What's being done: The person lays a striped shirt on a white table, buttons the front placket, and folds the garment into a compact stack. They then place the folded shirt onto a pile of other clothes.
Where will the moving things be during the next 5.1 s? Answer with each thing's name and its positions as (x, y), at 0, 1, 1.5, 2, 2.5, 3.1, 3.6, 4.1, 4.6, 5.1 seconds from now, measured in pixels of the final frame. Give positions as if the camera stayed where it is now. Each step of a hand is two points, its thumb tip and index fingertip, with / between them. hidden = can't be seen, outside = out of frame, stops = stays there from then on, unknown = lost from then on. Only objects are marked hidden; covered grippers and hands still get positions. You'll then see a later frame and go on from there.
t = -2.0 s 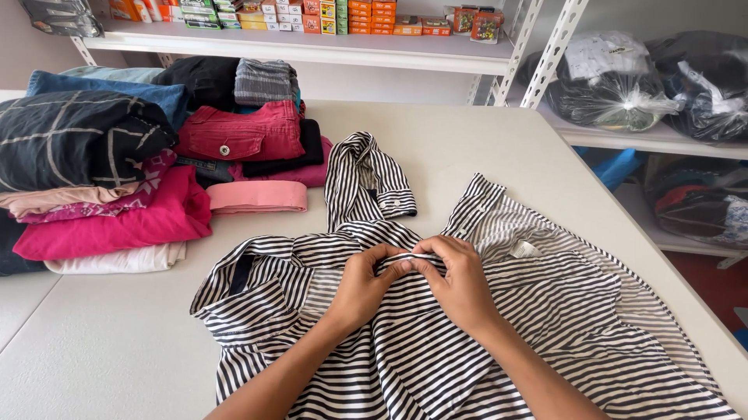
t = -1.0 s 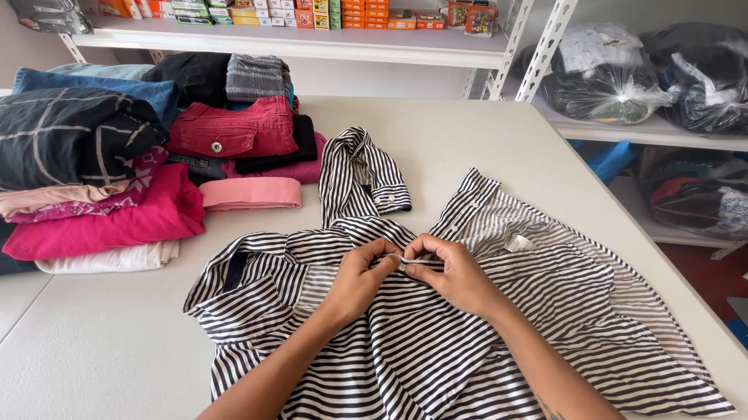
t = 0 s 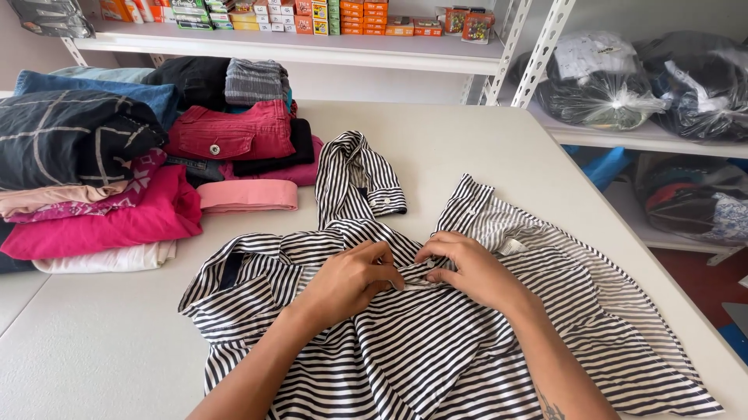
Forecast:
left hand: (390, 282)/(393, 287) (435, 280)/(438, 281) (432, 305)/(429, 301) (417, 271)/(410, 276) (413, 267)/(413, 264) (410, 262)/(411, 262) (412, 267)/(412, 258) (405, 268)/(410, 263) (402, 263)/(404, 257) (409, 258)/(412, 254)
right hand: (425, 273)/(418, 263) (434, 273)/(423, 265) (432, 272)/(428, 268) (427, 263)/(428, 254) (414, 259)/(415, 259) (413, 262)/(413, 264) (417, 254)/(417, 264) (414, 259)/(412, 267) (413, 247)/(406, 254) (419, 250)/(410, 259)

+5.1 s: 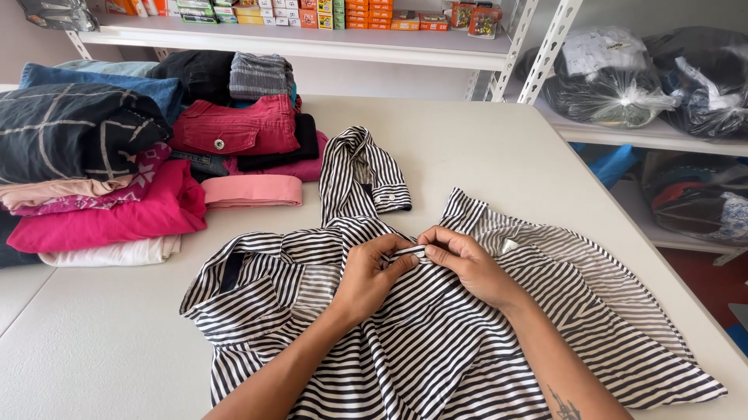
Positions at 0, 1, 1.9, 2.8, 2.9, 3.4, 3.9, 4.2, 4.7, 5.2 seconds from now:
left hand: (414, 254)/(418, 250) (407, 252)/(416, 268) (409, 278)/(403, 271) (443, 273)/(437, 273) (442, 270)/(440, 274) (448, 262)/(442, 265) (456, 250)/(453, 251) (453, 247)/(455, 248) (448, 248)/(449, 247) (440, 240)/(442, 240)
right hand: (425, 246)/(415, 255) (417, 255)/(415, 261) (459, 262)/(453, 258) (489, 222)/(480, 219) (481, 233)/(473, 232) (452, 255)/(450, 252) (458, 229)/(459, 223) (458, 234)/(458, 233) (454, 235)/(452, 241) (445, 244)/(444, 237)

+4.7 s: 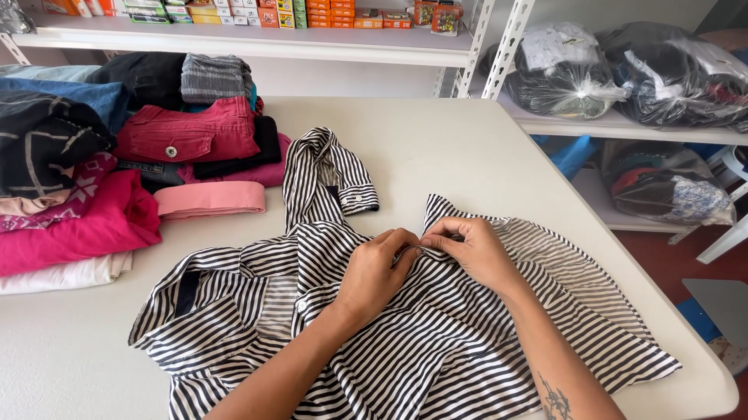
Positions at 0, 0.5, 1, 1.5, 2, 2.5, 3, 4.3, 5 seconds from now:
left hand: (414, 248)/(416, 247) (407, 240)/(409, 241) (404, 238)/(410, 239) (400, 239)/(402, 240) (399, 238)/(399, 243) (401, 232)/(400, 241) (412, 232)/(407, 237) (408, 239)/(404, 240) (398, 233)/(400, 238)
right hand: (420, 235)/(419, 241) (412, 245)/(410, 237) (411, 247)/(414, 234) (404, 245)/(403, 235) (405, 246)/(405, 232) (407, 242)/(404, 231) (422, 239)/(418, 229) (416, 236)/(440, 228) (408, 232)/(428, 227)

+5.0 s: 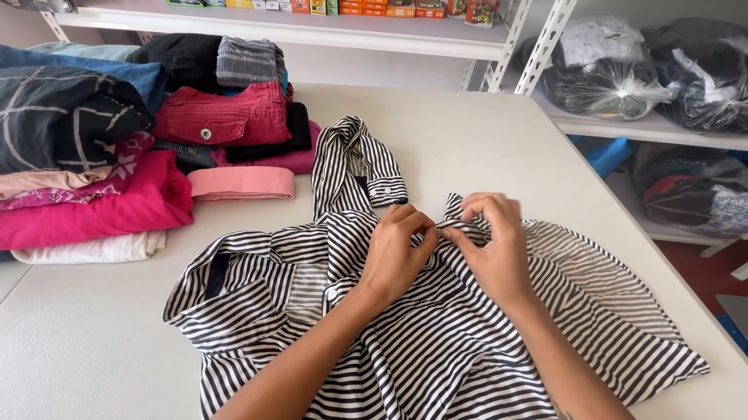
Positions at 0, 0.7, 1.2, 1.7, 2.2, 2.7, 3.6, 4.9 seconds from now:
black and white striped shirt: (421, 313) (423, 313) (423, 313) (412, 316) (391, 304) (389, 308) (406, 303) (418, 314)
left hand: (431, 229)/(433, 233) (433, 228)/(436, 232) (437, 223)/(436, 232) (431, 219)/(431, 217) (379, 188)/(386, 190) (384, 189)/(390, 202) (416, 211)/(423, 229) (484, 234)/(507, 194)
right hand: (442, 228)/(464, 224) (437, 235)/(452, 224) (438, 235)/(463, 235) (435, 225)/(453, 239) (382, 195)/(407, 207) (393, 198)/(390, 189) (454, 272)/(428, 256) (581, 234)/(576, 231)

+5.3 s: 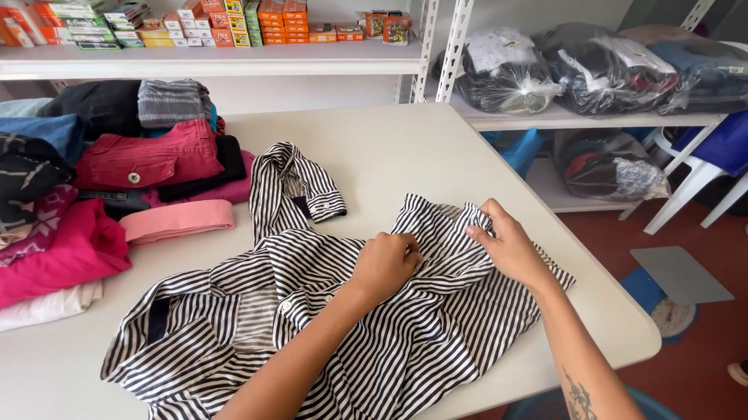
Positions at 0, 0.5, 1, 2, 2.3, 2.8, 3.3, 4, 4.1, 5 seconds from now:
left hand: (417, 255)/(416, 251) (429, 258)/(428, 256) (419, 245)/(422, 246) (418, 250)/(421, 254) (421, 236)/(426, 241) (422, 245)/(427, 248) (422, 250)/(427, 250) (424, 235)/(427, 238) (423, 233)/(426, 237) (426, 228)/(428, 235)
right hand: (475, 232)/(482, 226) (453, 253)/(467, 237) (446, 265)/(456, 234) (436, 256)/(447, 215) (433, 245)/(445, 210) (426, 249)/(438, 226) (421, 250)/(432, 221) (428, 240)/(441, 245) (426, 241)/(432, 244) (419, 238)/(422, 231)

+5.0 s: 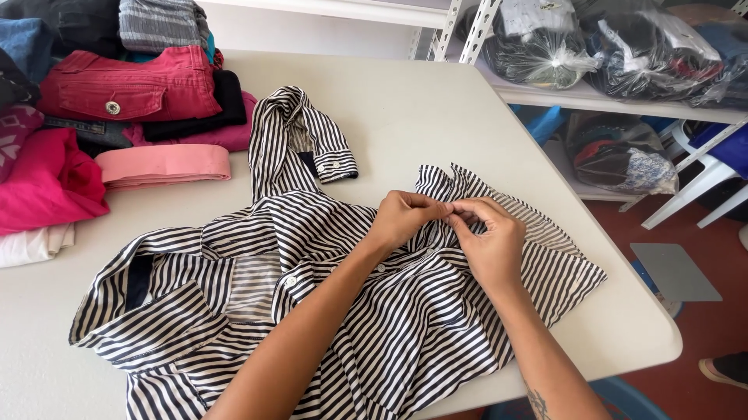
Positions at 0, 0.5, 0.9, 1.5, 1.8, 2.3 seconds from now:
black and white striped shirt: (358, 286) (360, 285) (356, 283) (357, 288) (377, 301) (401, 298)
left hand: (450, 204)/(450, 212) (441, 205)/(445, 206) (442, 207)/(443, 212) (367, 225)/(368, 192) (207, 355)/(212, 288) (301, 171)/(260, 185)
right hand: (444, 214)/(450, 207) (443, 213)/(451, 204) (445, 213)/(456, 207) (520, 234)/(532, 219) (664, 283)/(683, 275) (487, 197)/(517, 168)

